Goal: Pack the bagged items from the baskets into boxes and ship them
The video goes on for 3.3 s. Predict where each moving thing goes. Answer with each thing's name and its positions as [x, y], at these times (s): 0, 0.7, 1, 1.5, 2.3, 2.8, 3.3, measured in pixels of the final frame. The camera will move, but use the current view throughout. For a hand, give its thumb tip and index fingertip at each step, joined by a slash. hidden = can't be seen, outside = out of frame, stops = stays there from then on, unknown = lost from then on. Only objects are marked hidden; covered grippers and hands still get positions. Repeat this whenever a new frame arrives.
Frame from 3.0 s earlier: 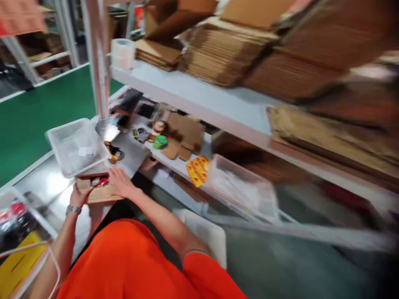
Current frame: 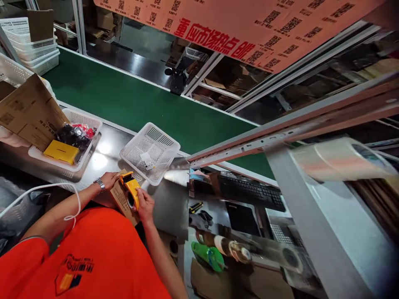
small brown cardboard box: [123, 199] [125, 200] [122, 197] [123, 192] [129, 195] [132, 198] [127, 193]
yellow tape dispenser: [132, 189] [133, 195] [131, 193] [135, 197] [151, 216] [172, 237] [166, 208]
left hand: [121, 175]/[123, 178] [127, 172]/[124, 183] [120, 172]/[117, 179] [115, 175]/[111, 174] [117, 195]/[131, 177] [125, 209]/[142, 192] [123, 208]/[138, 186]
right hand: [142, 190]/[137, 190] [139, 198]/[134, 197] [132, 206]/[132, 196] [134, 207]/[134, 198] [153, 230]/[150, 220] [171, 252]/[164, 238] [160, 214]/[164, 204]

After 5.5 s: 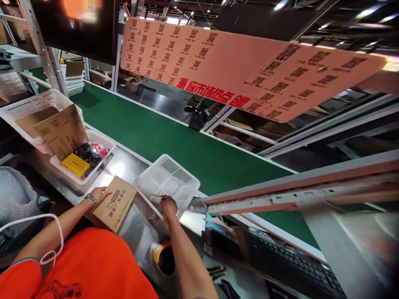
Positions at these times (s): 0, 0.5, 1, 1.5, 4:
small brown cardboard box: [114, 203] [115, 192] [115, 192] [115, 192] [113, 198]
white shipping label: hidden [127, 202] [124, 207] [131, 216] [122, 198]
left hand: [112, 191]/[109, 192] [124, 206]/[123, 209] [122, 213]/[121, 212] [127, 227]/[126, 226] unknown
right hand: [164, 200]/[160, 198] [132, 202]/[137, 194] [121, 218]/[119, 217] [127, 242]/[126, 238] [113, 201]/[114, 208]

